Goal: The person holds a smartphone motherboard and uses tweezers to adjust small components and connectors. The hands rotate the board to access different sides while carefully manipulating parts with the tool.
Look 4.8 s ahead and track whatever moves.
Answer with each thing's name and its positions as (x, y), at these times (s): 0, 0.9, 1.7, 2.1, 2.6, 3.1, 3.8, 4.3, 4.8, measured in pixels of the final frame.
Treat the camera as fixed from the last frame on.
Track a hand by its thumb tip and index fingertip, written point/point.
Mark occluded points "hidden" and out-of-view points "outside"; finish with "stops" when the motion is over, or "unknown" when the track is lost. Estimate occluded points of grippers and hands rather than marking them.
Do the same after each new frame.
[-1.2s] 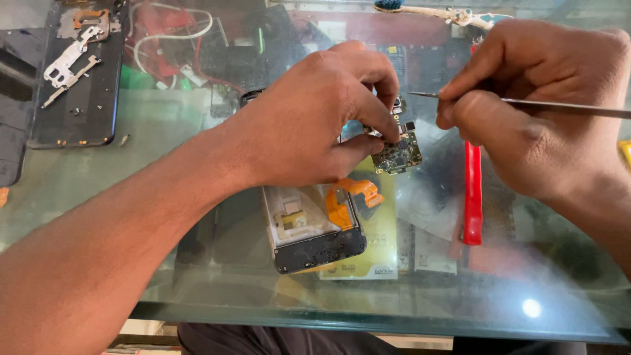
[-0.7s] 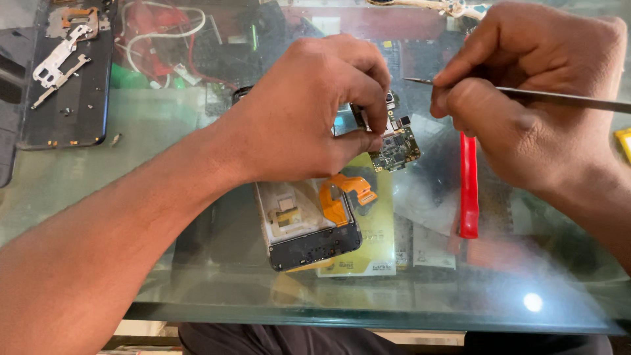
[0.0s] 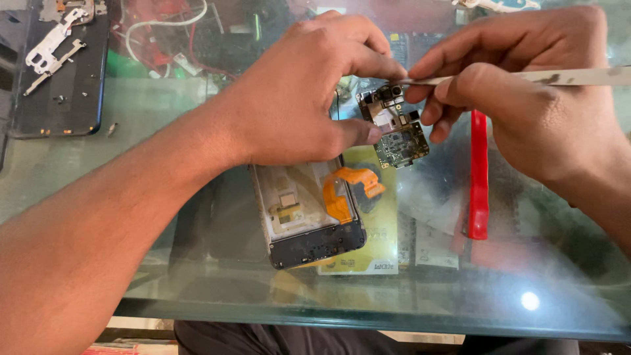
metal tweezers: (523, 78) (502, 93) (489, 87) (494, 89) (489, 89) (489, 90) (488, 89) (488, 89) (483, 91)
left hand: (374, 134)/(398, 80) (374, 140)/(390, 92) stops
right hand: (453, 73)/(424, 68) (440, 105)/(437, 117) (429, 96)/(425, 107) (435, 98)/(433, 110) (430, 99)/(428, 110) (432, 100)/(432, 112) (434, 99)/(433, 110) (425, 103)/(428, 111) (424, 102)/(425, 114)

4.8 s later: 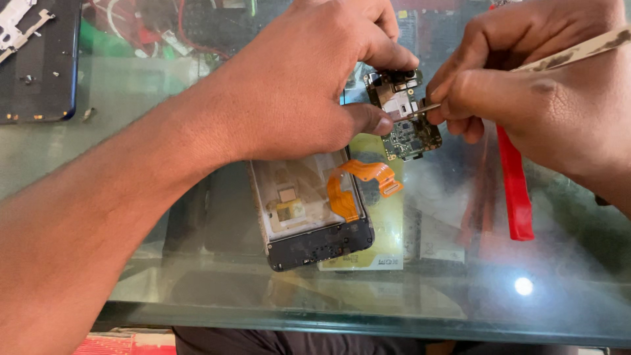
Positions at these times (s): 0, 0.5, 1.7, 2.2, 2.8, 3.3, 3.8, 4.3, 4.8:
right hand: (445, 85)/(446, 100) (455, 81)/(455, 98) (453, 87)/(451, 95) (461, 85)/(454, 94) (453, 86)/(452, 95) (459, 83)/(452, 90) (464, 82)/(457, 91) (461, 84)/(455, 93) (455, 84)/(452, 93)

